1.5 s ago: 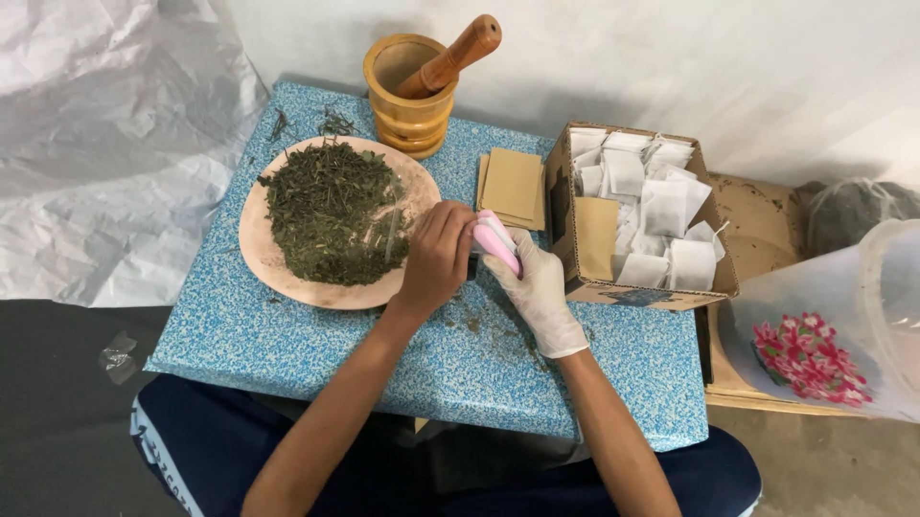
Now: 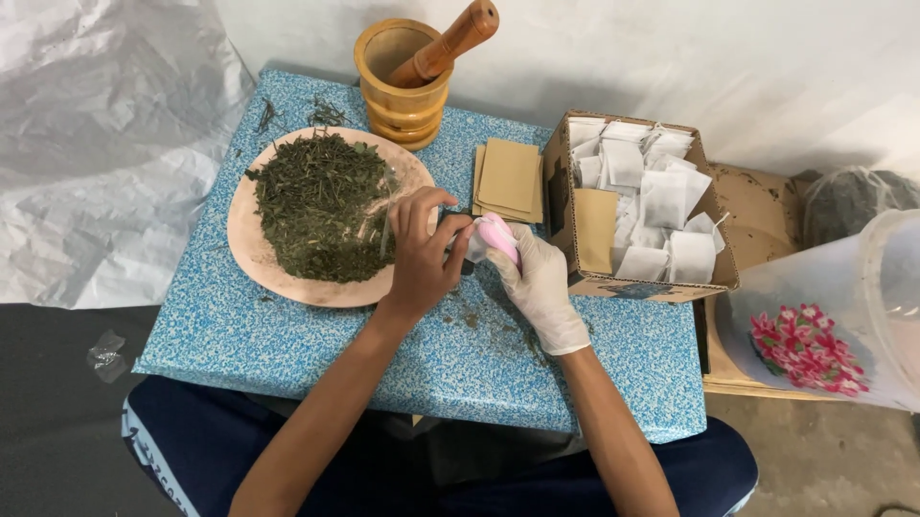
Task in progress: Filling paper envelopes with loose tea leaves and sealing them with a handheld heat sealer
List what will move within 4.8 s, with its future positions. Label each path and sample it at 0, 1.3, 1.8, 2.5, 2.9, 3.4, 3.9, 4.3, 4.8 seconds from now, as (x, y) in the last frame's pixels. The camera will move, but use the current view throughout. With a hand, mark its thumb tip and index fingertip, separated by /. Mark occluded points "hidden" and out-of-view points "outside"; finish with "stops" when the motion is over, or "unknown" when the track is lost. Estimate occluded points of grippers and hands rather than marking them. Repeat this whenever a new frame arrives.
white paper tea bag: (477, 240) (471, 234) (469, 231) (469, 226) (462, 225) (461, 224) (458, 224) (456, 224) (441, 213)
left hand: (473, 223)/(468, 227) (460, 214)/(454, 224) (456, 212)/(451, 220) (453, 206)/(451, 213) (444, 208)/(442, 212) (442, 204)/(440, 213) (435, 203)/(436, 209) (433, 205)/(434, 211) (414, 200)/(418, 210)

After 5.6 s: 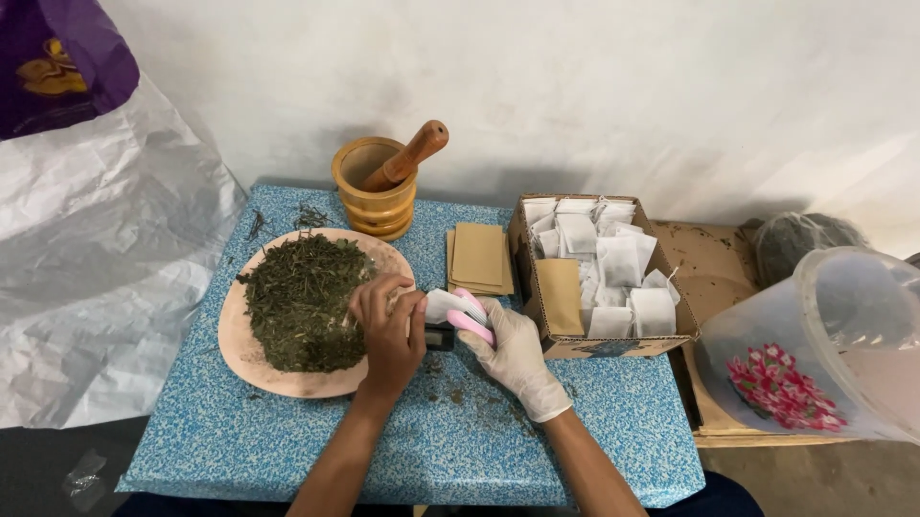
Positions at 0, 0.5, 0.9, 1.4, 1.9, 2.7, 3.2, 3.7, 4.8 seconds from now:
white paper tea bag: (446, 306) (455, 314) (451, 316) (446, 311) (445, 310) (439, 302) (436, 299) (432, 296) (430, 293)
left hand: (422, 295)/(426, 301) (443, 304)/(446, 302) (444, 302)/(447, 299) (442, 296)/(441, 298) (439, 295)/(438, 297) (427, 287)/(427, 292) (424, 284)/(424, 288) (416, 281)/(416, 286) (405, 286)/(411, 292)

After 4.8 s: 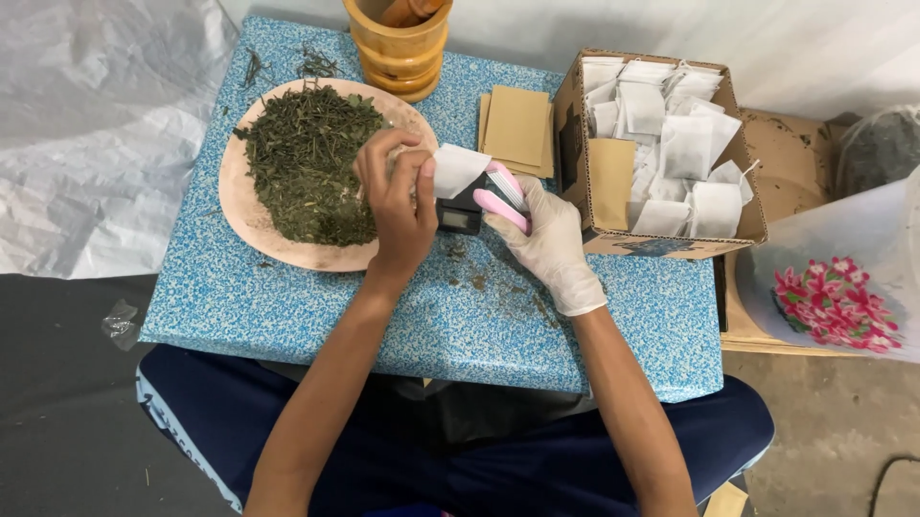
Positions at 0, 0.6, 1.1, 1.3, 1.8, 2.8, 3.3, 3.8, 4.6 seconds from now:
white paper tea bag: (457, 171) (487, 186) (481, 197) (479, 200) (477, 199) (472, 193) (466, 186) (459, 182) (452, 175)
left hand: (429, 159)/(434, 168) (464, 170)/(466, 179) (476, 183)/(476, 184) (477, 182)/(477, 184) (475, 181)/(473, 183) (465, 172)/(460, 176) (455, 165)/(451, 172) (443, 160)/(440, 169) (432, 156)/(433, 164)

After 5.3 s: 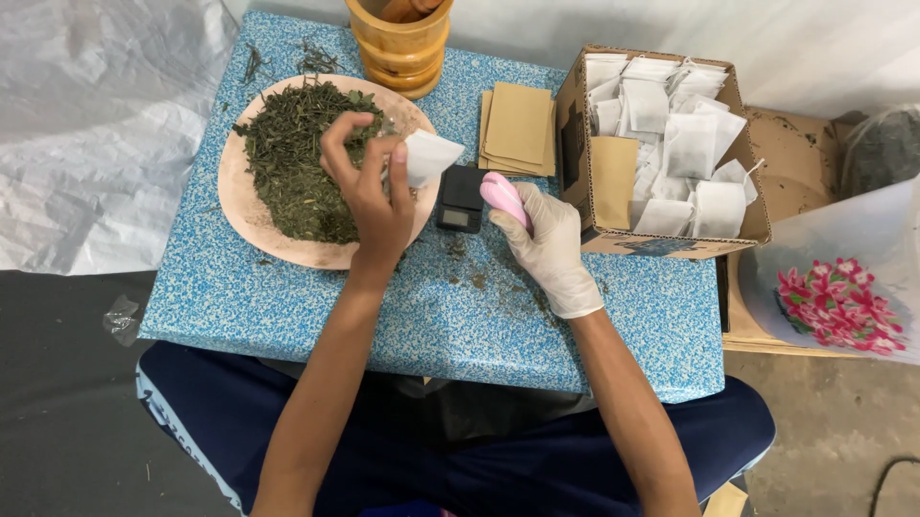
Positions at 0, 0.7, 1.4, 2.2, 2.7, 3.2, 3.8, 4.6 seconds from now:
white paper tea bag: (430, 157) (476, 186) (466, 182) (457, 182) (487, 195) (479, 198) (473, 197) (461, 183)
left hand: (401, 144)/(406, 153) (460, 169)/(459, 173) (445, 161)/(450, 165) (433, 160)/(442, 160) (472, 179)/(476, 178) (479, 181)/(481, 182) (472, 179)/(471, 178) (446, 162)/(447, 168)
right hand: (480, 214)/(496, 198) (479, 220)/(506, 182) (474, 221)/(502, 182) (469, 225)/(497, 182) (474, 223)/(496, 185) (480, 219)/(497, 196) stops

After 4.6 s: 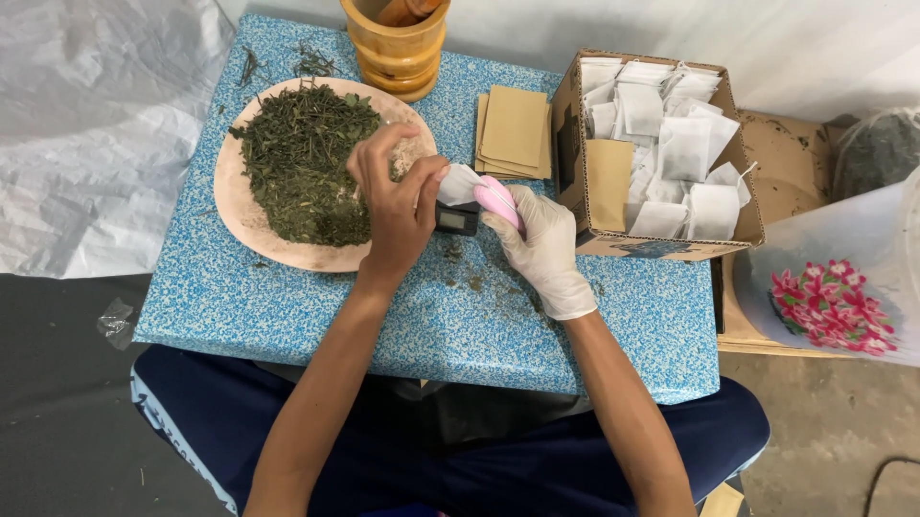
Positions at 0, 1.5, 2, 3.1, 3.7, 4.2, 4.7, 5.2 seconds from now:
white paper tea bag: (459, 185) (473, 189) (473, 202) (471, 204) (467, 201) (462, 196) (456, 190) (449, 184)
left hand: (444, 165)/(445, 170) (450, 172)/(460, 175) (466, 181)/(476, 185) (474, 186)/(466, 194) (469, 180)/(461, 190) (463, 177)/(454, 186) (456, 171)/(447, 181) (443, 164)/(437, 175)

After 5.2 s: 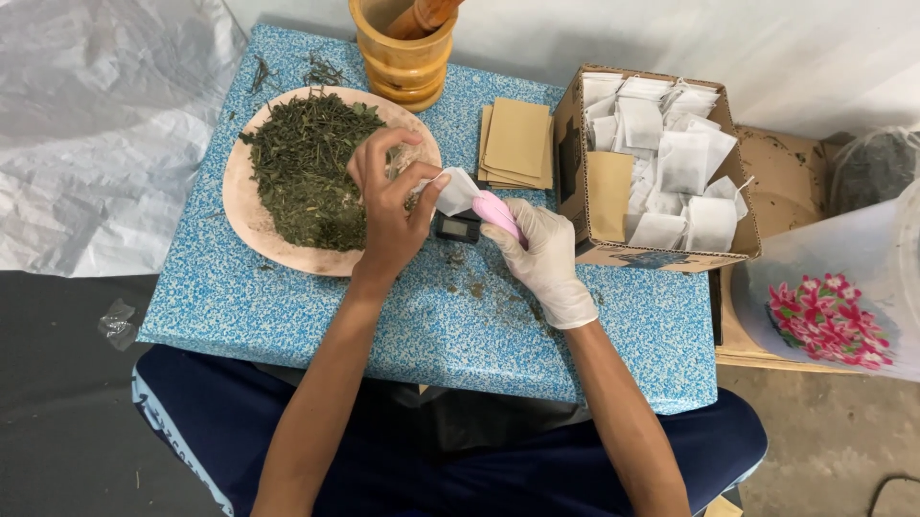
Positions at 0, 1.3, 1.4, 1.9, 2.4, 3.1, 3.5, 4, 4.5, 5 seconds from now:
white paper tea bag: (454, 191) (415, 163) (432, 179) (460, 195) (475, 202) (471, 215) (468, 215) (466, 217) stops
left hand: (449, 172)/(443, 183) (393, 157)/(395, 170) (410, 163)/(413, 175) (447, 175)/(444, 167) (458, 185)/(458, 189) (467, 196)/(470, 193) (464, 193)/(471, 190) (465, 195)/(472, 192) (466, 193)/(460, 201) (465, 194)/(454, 201)
right hand: (475, 227)/(491, 217) (481, 219)/(498, 202) (483, 223)/(500, 200) (475, 232)/(500, 193) (473, 232)/(494, 194) (468, 230)/(492, 201) (469, 230)/(491, 204) (469, 229)/(488, 205) (470, 226)/(488, 211) (469, 228)/(487, 213)

